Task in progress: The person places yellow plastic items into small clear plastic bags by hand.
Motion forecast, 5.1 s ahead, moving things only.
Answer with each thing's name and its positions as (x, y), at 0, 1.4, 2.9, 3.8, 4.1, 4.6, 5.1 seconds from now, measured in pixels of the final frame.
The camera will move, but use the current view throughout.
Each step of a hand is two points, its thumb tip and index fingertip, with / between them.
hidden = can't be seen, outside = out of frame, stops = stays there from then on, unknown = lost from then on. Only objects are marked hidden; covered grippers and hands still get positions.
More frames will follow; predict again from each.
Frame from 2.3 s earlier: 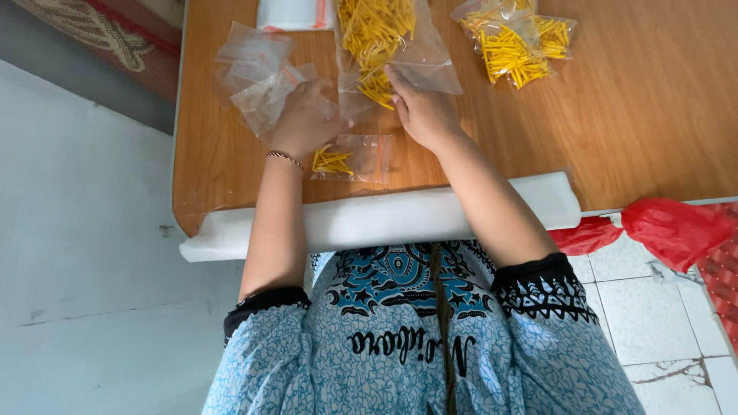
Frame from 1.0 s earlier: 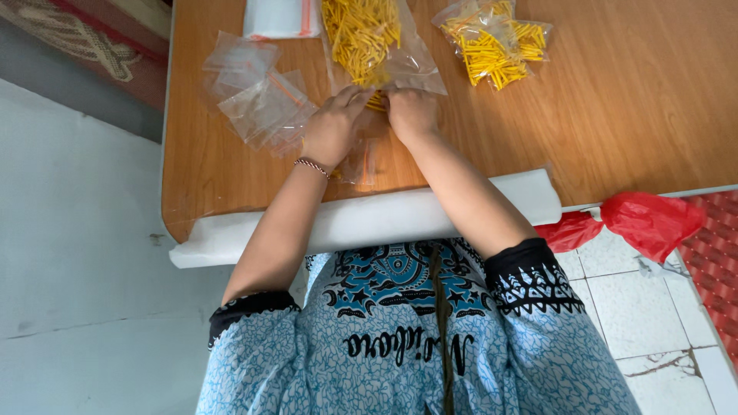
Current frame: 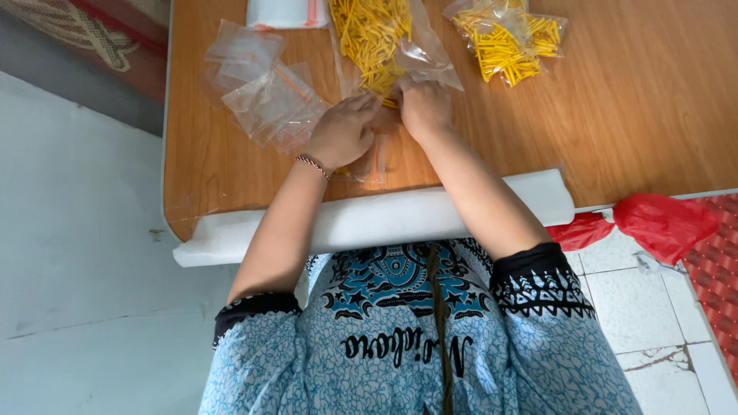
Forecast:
small clear zip bag of yellow sticks: (360, 165) (363, 154) (335, 152) (347, 149) stops
pinch of yellow plastic sticks: hidden hidden hidden (391, 100) (385, 111) (381, 141) (370, 151)
left hand: (367, 130)/(380, 99) (377, 177)/(378, 95) (397, 165)/(380, 91) (380, 180)/(377, 94) (376, 183)/(380, 90) (377, 179)/(381, 86) (383, 177)/(381, 84)
right hand: (406, 93)/(400, 95) (386, 145)/(383, 138) (406, 96)/(403, 99) (395, 94)/(396, 89) (391, 117)/(389, 108) (390, 144)/(387, 136) (374, 140)/(379, 138)

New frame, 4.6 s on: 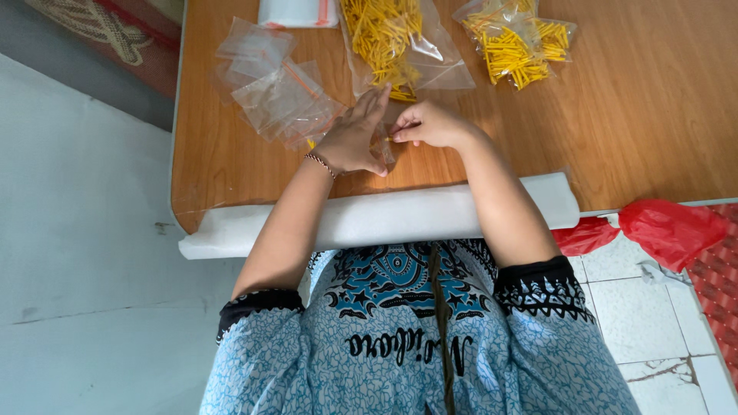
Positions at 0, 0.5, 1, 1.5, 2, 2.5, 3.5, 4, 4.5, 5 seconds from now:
pinch of yellow plastic sticks: (387, 138) (376, 148) hidden hidden hidden hidden hidden hidden hidden hidden
pinch of yellow plastic sticks: hidden hidden hidden hidden (393, 92) (390, 117) (373, 144) hidden hidden hidden
left hand: (382, 176)/(389, 83) (389, 175)/(389, 81) (374, 111)/(381, 80) (368, 117)/(383, 90) (369, 118)/(384, 89) (364, 119)/(385, 84) (373, 120)/(392, 100) (380, 129)/(389, 85) (383, 132)/(393, 84) (384, 135)/(395, 92)
right hand: (397, 141)/(394, 134) (381, 137)/(385, 135) (422, 92)/(402, 73) (401, 99)/(405, 95) (403, 95)/(401, 89) (398, 120)/(397, 117) (380, 145)/(380, 139) (410, 104)/(401, 87) (429, 88)/(412, 70) (417, 93)/(416, 95)

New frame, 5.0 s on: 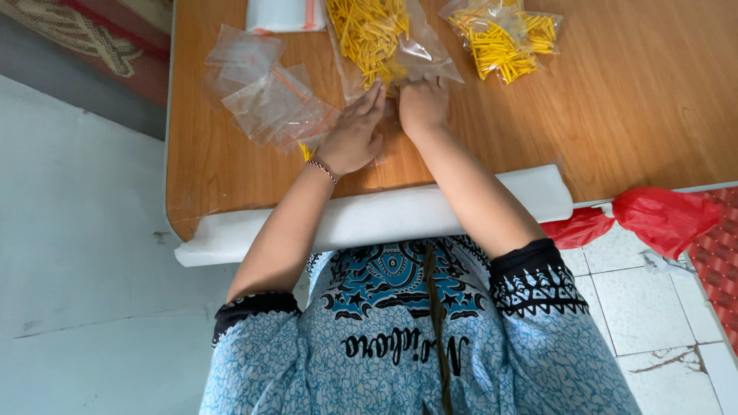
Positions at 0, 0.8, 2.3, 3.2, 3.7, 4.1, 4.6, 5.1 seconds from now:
small clear zip bag of yellow sticks: (341, 150) (341, 150) (345, 153) (341, 154) (336, 156) (337, 155) (345, 95) (346, 72)
pinch of yellow plastic sticks: hidden (388, 92) (370, 134) (363, 140) hidden hidden hidden hidden
left hand: (375, 134)/(384, 90) (367, 130)/(379, 86) (353, 122)/(383, 108) (343, 135)/(336, 116) (339, 142)/(340, 136) (338, 145)/(342, 136) (324, 86)/(318, 84) (323, 71)/(319, 48)
right hand: (408, 90)/(406, 92) (401, 86)/(400, 83) (383, 131)/(380, 129) (372, 132)/(370, 129) (375, 96)/(373, 108) (379, 91)/(376, 105) (383, 92)/(371, 106) (374, 111)/(368, 98)

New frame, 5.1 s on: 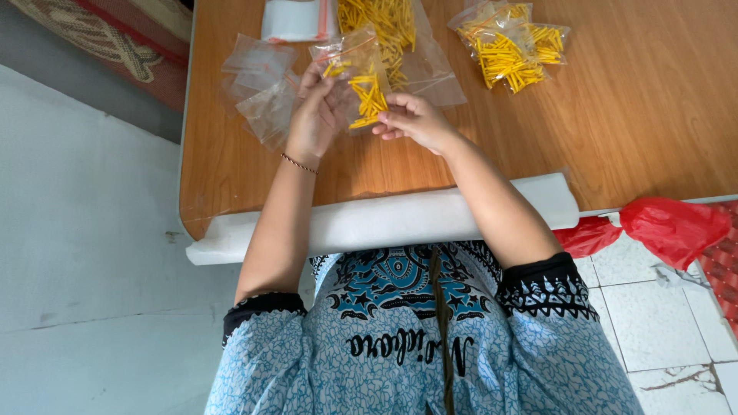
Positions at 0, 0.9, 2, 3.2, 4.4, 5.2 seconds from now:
small clear zip bag of yellow sticks: (355, 81) (370, 70) (353, 66) (369, 95) (353, 60) (351, 61)
left hand: (332, 79)/(330, 57) (381, 100)/(373, 83) (359, 89)/(354, 93) (377, 105)/(369, 88) (369, 101)/(364, 101) (366, 98)/(359, 85)
right hand: (381, 118)/(376, 106) (383, 108)/(385, 92) (384, 102)/(382, 102) (380, 110)/(381, 98) (387, 103)/(388, 80) (384, 103)/(384, 99)

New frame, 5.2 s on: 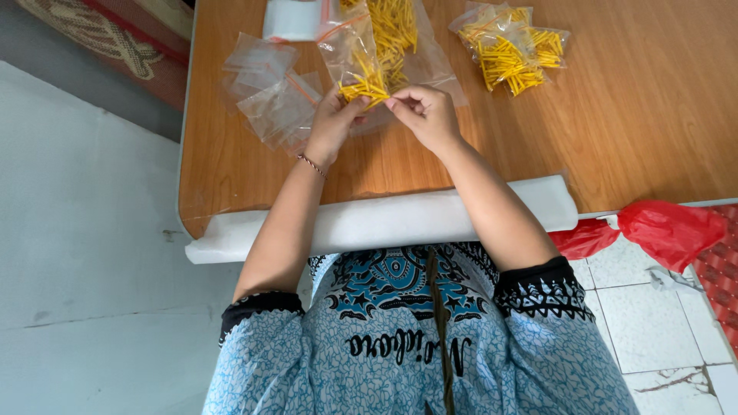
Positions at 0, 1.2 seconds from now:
left hand: (369, 97)/(363, 84) (303, 158)/(306, 86)
right hand: (388, 102)/(388, 99) (398, 96)/(403, 102)

